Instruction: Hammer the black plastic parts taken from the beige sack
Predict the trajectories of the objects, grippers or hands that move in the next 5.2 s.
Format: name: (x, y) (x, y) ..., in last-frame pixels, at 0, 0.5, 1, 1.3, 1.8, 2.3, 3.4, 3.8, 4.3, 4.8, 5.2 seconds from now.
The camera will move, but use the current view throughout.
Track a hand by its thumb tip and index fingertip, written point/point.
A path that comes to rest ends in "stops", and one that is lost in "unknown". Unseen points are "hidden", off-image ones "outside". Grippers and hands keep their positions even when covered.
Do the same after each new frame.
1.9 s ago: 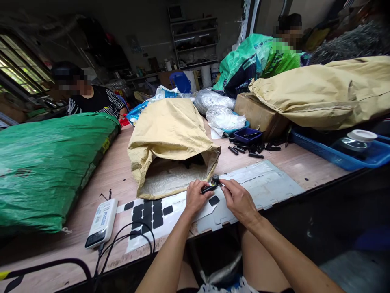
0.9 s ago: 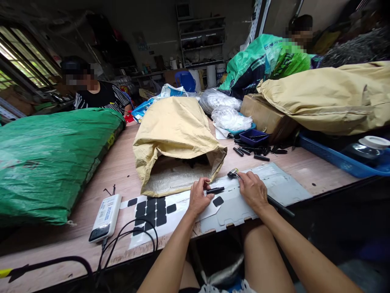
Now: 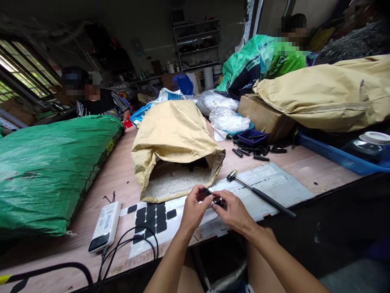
black plastic part: (213, 198) (218, 210) (223, 218) (227, 224) (233, 239) (232, 247) (233, 261) (233, 256) (233, 261) (229, 279) (218, 266)
left hand: (213, 195)/(209, 192) (223, 216)/(222, 213) (220, 225)/(227, 220) (220, 229)/(228, 227) (225, 244)/(232, 249) (226, 254)/(233, 252) (222, 262)/(234, 262) (221, 257)/(232, 256) (222, 265)/(234, 260) (225, 287)/(230, 285) (220, 261)/(224, 266)
right hand: (214, 204)/(210, 195) (224, 197)/(221, 209) (224, 219)/(219, 214) (232, 229)/(224, 224) (234, 242)/(242, 250) (236, 255)/(241, 253) (239, 263)/(249, 275) (237, 266)/(241, 265) (234, 274)/(234, 265) (232, 291)/(238, 288) (252, 194)/(250, 192)

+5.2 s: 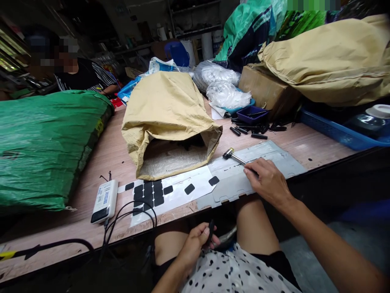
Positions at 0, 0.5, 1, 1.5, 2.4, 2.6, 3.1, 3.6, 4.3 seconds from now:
small mallet with black handle: (255, 170) (255, 170) (255, 169) (255, 170) (255, 169) (254, 166) (233, 184) (234, 184) (250, 167)
black plastic part: hidden hidden hidden (184, 150) (208, 167) (208, 169) (206, 170) (206, 170) (209, 168)
right hand: (246, 170)/(244, 169) (244, 164)/(245, 162) (242, 163)/(245, 161) (242, 163)/(244, 162) (243, 162)/(244, 162) (244, 162)/(243, 161) (226, 181)/(219, 171) (230, 179)/(222, 170) (239, 160)/(237, 155)

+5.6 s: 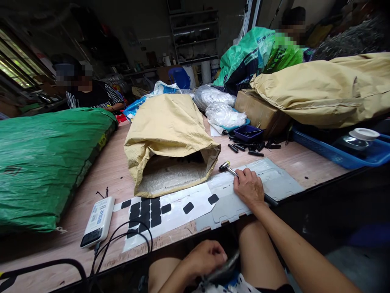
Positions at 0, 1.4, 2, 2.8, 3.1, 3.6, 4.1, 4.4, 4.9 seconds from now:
small mallet with black handle: (250, 185) (250, 184) (238, 198) (239, 199) (254, 190) stops
left hand: (229, 252)/(224, 258) (207, 192)/(208, 188) (208, 193)/(208, 187) (209, 192)/(209, 187) (208, 191)/(208, 187) (208, 192)/(209, 189) (207, 193)/(208, 191) (206, 192)/(207, 189) (202, 184)/(205, 193)
right hand: (237, 177)/(237, 174) (237, 177)/(237, 175) (231, 191)/(226, 187) (232, 193)/(226, 184) (242, 181)/(239, 175) (212, 193)/(214, 191) (213, 192)/(215, 197) (212, 193)/(211, 191) (218, 192)/(214, 186)

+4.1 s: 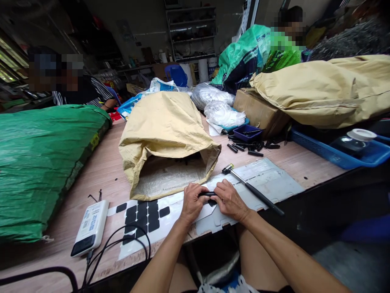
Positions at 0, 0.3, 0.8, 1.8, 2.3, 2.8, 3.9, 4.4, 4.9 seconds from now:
small mallet with black handle: (254, 190) (254, 190) (254, 190) (255, 190) (255, 191) (255, 190) (254, 187) (236, 204) (243, 209)
left hand: (208, 196)/(209, 193) (206, 194)/(207, 191) (202, 187)/(206, 195) (223, 255)/(219, 269) (217, 200)/(217, 206) (187, 158)/(184, 155) (208, 193)/(206, 190) stops
right hand: (213, 194)/(216, 199) (212, 195)/(211, 193) (218, 194)/(215, 188) (234, 175)/(236, 171) (234, 175)/(236, 171) (233, 174)/(235, 171) (241, 177)/(242, 179) (222, 194)/(215, 185) (227, 194)/(219, 184)

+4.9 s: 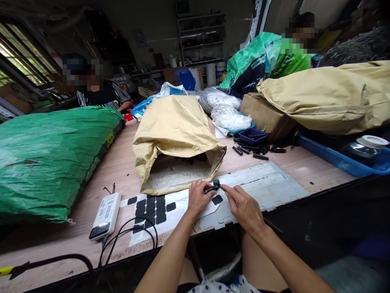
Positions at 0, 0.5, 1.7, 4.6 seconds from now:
small mallet with black handle: (246, 207) (258, 189) stops
right hand: (230, 192)/(223, 183) (242, 178)/(239, 174) (216, 191)/(219, 190) (224, 187)/(226, 186)

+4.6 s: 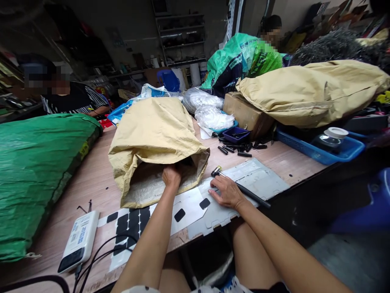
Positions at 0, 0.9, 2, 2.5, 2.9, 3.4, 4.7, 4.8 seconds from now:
small mallet with black handle: (243, 188) (243, 189) (226, 202) (228, 203) (244, 191) stops
black plastic part: hidden (201, 191) (199, 191) (198, 191) (197, 187) (192, 189) (191, 194) (191, 194)
right hand: (210, 190)/(212, 188) (220, 184)/(220, 180) (215, 194)/(212, 193) (217, 196)/(214, 194) (228, 181)/(228, 180) (196, 196)/(196, 196) (200, 201)/(203, 197) (206, 198)/(207, 195)

